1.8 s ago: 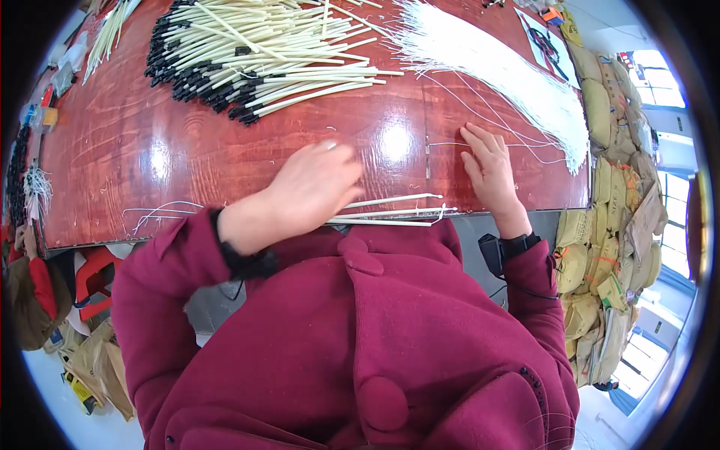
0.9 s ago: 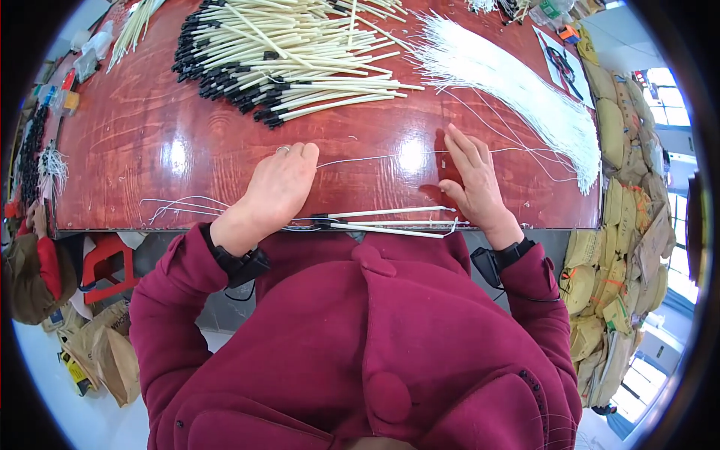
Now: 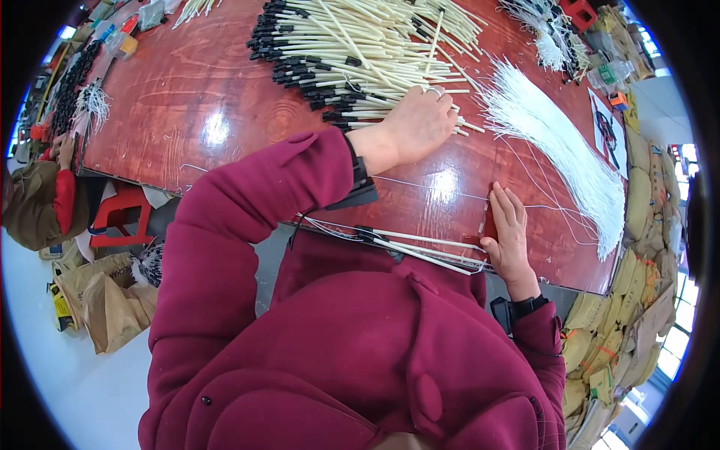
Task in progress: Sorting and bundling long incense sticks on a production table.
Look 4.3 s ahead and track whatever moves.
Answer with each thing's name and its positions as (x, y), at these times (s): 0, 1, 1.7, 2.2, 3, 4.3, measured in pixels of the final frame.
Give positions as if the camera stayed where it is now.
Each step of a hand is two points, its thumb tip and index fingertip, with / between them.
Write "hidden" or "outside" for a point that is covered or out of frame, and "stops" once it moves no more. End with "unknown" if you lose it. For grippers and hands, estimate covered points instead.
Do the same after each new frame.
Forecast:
cream stick with black tip: (403, 125) (273, 179) (284, 180) (283, 180) (393, 179) (435, 235)
white string: (472, 197) (472, 197) (456, 190) (457, 191) (465, 202) (325, 211)
left hand: (439, 125)/(438, 121) (290, 178)/(293, 173) (302, 178)/(305, 173) (300, 179)/(304, 173) (437, 205)/(437, 199) (362, 209)/(364, 191)
right hand: (477, 239)/(493, 191) (476, 236)/(495, 190) (468, 241)/(494, 189) (466, 244)/(494, 189) (452, 241)/(479, 178) (501, 211)/(511, 192)

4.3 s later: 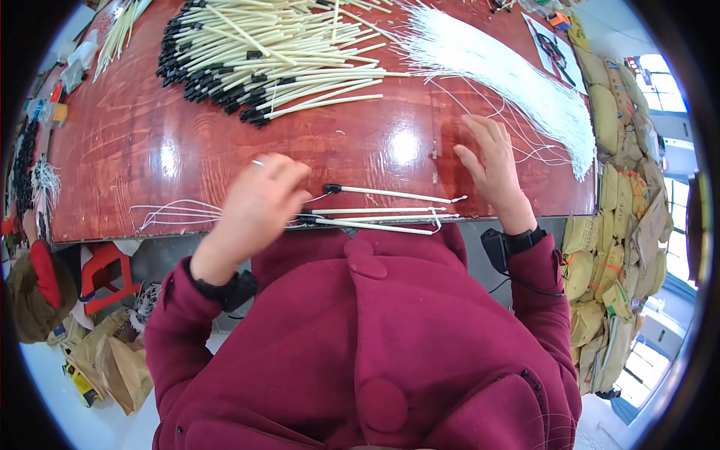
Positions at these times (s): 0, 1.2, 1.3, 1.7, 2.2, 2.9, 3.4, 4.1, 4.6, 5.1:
cream stick with black tip: (318, 103) (318, 103) (318, 103) (319, 104) (240, 155) (217, 190) (222, 185) (224, 186) (335, 152) (343, 148)
white string: (270, 207) (187, 201) (187, 201) hidden hidden hidden hidden hidden hidden hidden
white string: (515, 144) (421, 145) (416, 143) (404, 146) (404, 146) (400, 143) (397, 140) (403, 149) (407, 156) (400, 152)
left hand: (304, 194)/(302, 176) (292, 147)/(293, 143) (288, 153)/(286, 146) (357, 105)/(357, 98) (275, 145)/(275, 138) (249, 175)/(247, 172) (255, 170)/(254, 166) (257, 169)/(256, 165) (389, 161)/(390, 155) (279, 149)/(257, 147)
right hand: (456, 156)/(461, 134) (438, 184)/(444, 141) stops

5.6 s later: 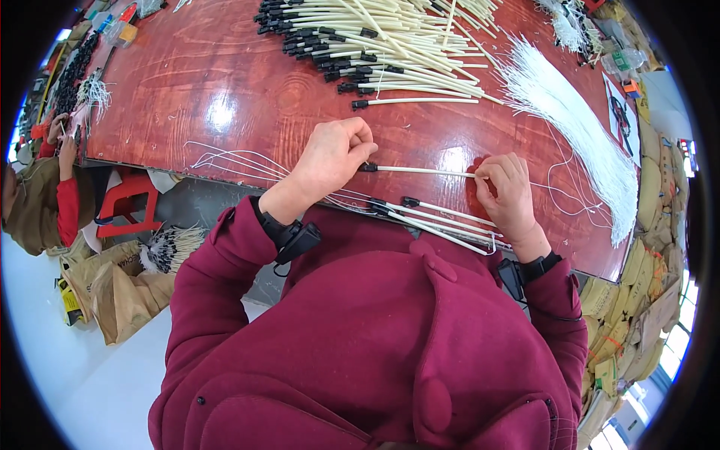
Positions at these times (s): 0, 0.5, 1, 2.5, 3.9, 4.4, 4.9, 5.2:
cream stick with black tip: (419, 170) (421, 167) (422, 164) (439, 195) hidden (453, 208) stops
white string: (478, 175) (468, 177) (470, 175) (317, 148) (277, 142) stops
white string: hidden hidden hidden hidden (538, 182) (510, 178) (500, 178) (498, 177)
left hand: (378, 150)/(365, 145) (377, 150)/(362, 154) (347, 133)/(356, 121) (400, 215)/(414, 184) (455, 157)/(468, 134) (431, 147)/(430, 141) (390, 146)/(389, 140) (394, 158)/(389, 144)
right hand: (483, 179)/(483, 174) (483, 181)/(484, 178) (484, 178)/(486, 176) (496, 204)/(500, 192) (486, 196)/(501, 164) (501, 203)/(515, 167) (500, 217)/(511, 177) (502, 222)/(511, 177)

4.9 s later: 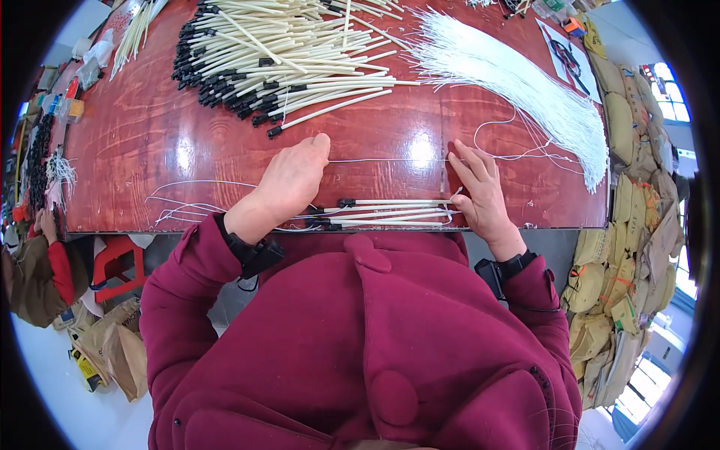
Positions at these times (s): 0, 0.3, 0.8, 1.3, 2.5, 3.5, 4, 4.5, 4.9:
cream stick with black tip: (330, 108) (330, 108) (334, 117) (331, 136) (244, 181) (246, 179) (247, 175) stops
left hand: (320, 160)/(317, 154) (326, 170)/(318, 158) (355, 113)/(353, 105) (358, 134)/(361, 128) (264, 179)/(269, 167) (268, 176)/(272, 165) (269, 173)/(272, 162) stops

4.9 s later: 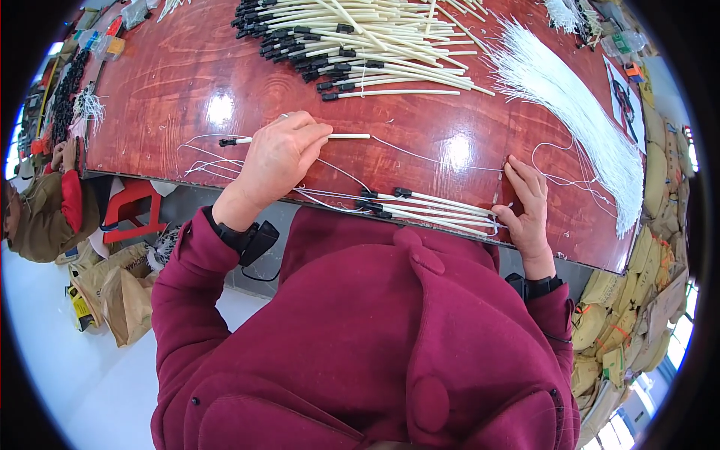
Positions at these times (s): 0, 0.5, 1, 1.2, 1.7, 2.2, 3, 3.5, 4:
cream stick with black tip: (295, 137) (299, 134) (298, 131) (298, 130) (296, 130) (295, 129) (352, 152) (404, 153) (401, 146)

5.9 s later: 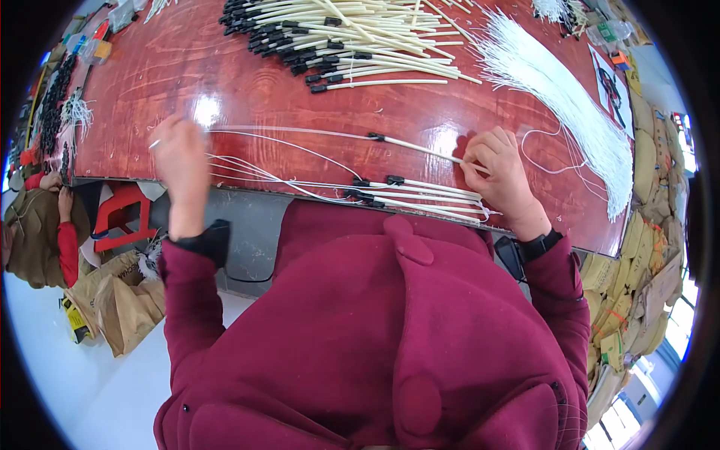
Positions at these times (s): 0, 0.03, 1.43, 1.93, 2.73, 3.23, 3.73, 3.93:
cream stick with black tip: (422, 148) (427, 153) (460, 195) stops
white string: hidden hidden (550, 173) (511, 150) (470, 159) (477, 176) (496, 166) (484, 164)
white string: hidden hidden (532, 133) (489, 143) (429, 125) (487, 115) (559, 35) hidden
left hand: (204, 128)/(201, 127) (176, 134)/(172, 133) (504, 176)/(506, 168) (443, 125)/(438, 124) (406, 125)/(402, 127) (455, 118)/(457, 119) (593, 20)/outside (564, 49)/(556, 9)
right hand: (466, 164)/(472, 160) (470, 170)/(476, 165) (510, 199)/(513, 179) (533, 190)/(542, 166) (452, 161)/(453, 128) (471, 153)/(465, 150) (505, 160)/(500, 159) (503, 161)/(501, 158)

